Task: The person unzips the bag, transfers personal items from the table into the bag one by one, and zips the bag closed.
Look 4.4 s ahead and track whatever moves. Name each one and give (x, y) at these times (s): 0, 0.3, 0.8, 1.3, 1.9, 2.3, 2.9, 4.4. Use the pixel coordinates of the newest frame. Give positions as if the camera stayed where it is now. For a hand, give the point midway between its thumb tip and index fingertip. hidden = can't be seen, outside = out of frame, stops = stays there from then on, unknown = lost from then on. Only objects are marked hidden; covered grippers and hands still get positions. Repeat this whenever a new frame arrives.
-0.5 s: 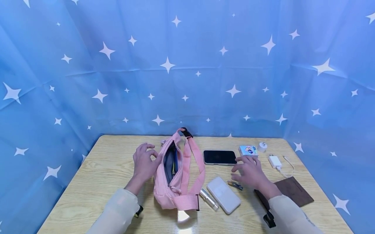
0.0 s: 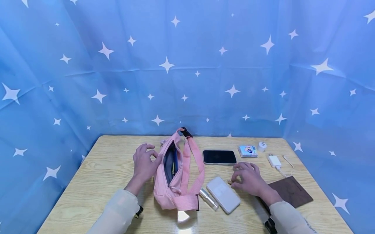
metal nail clipper: (232, 183) (232, 182) (232, 181) (225, 168) (202, 160) (186, 156) (171, 160) hidden
right hand: (237, 185) (239, 185) (238, 183) (230, 171) (206, 162) (191, 157) (177, 159) (189, 158)

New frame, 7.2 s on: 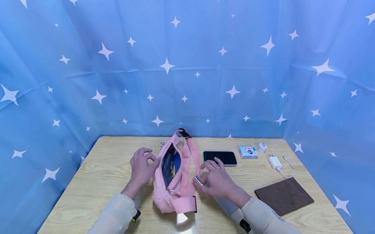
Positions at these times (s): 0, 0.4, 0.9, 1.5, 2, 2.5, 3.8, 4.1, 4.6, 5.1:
silver lipstick tube: (199, 183) (200, 173) (196, 163) (178, 150) (174, 154) (172, 161) (173, 167) stops
right hand: (207, 188) (207, 179) (203, 167) (185, 155) (181, 159) (181, 163) (213, 147) (233, 151) (257, 158) (274, 164)

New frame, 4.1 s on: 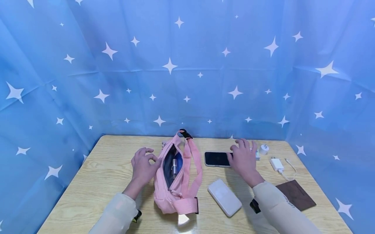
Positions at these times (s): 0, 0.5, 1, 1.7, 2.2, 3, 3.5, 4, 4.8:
white charger with cable: (277, 165) (277, 165) (277, 165) (278, 164) (277, 164) (268, 152) (242, 140) (209, 132) (165, 129)
right hand: (235, 152) (259, 160) (276, 165) (286, 174) (285, 172) (275, 159) (250, 145) (216, 136) (172, 134)

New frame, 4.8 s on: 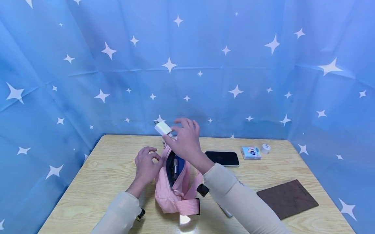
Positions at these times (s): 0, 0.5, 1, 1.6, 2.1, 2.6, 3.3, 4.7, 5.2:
white charger with cable: (163, 129) (161, 125) (173, 144) (173, 164) (171, 169) stops
right hand: (172, 133) (169, 131) (179, 145) (181, 165) (178, 163) (215, 144) (264, 148) (268, 149) (270, 149)

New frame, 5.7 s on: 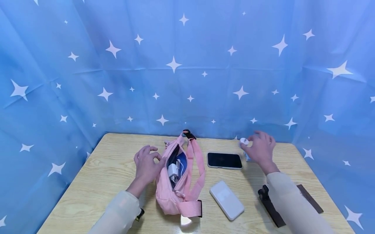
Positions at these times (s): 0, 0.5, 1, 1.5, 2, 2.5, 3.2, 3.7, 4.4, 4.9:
small white bottle: (244, 142) (201, 148) (179, 154) (176, 157) (175, 158) (176, 157) (176, 157) (176, 157) hidden hidden
left hand: (168, 160) (168, 161) (168, 160) (169, 160) (169, 159) (169, 159) (168, 160) (170, 165) (170, 164) (173, 173)
right hand: (249, 143) (207, 149) (184, 153) (180, 157) (181, 156) (186, 153) (186, 179) (180, 189) (182, 181) (182, 182)

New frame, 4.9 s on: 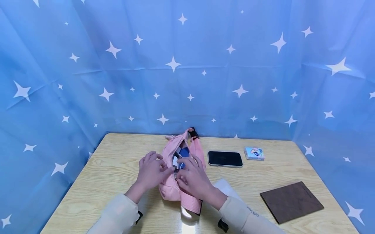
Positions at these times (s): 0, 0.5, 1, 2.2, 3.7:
left hand: (174, 172) (172, 174) (170, 175) (175, 191) (177, 193)
right hand: (183, 180) (184, 181) (180, 184) (185, 178) (199, 152)

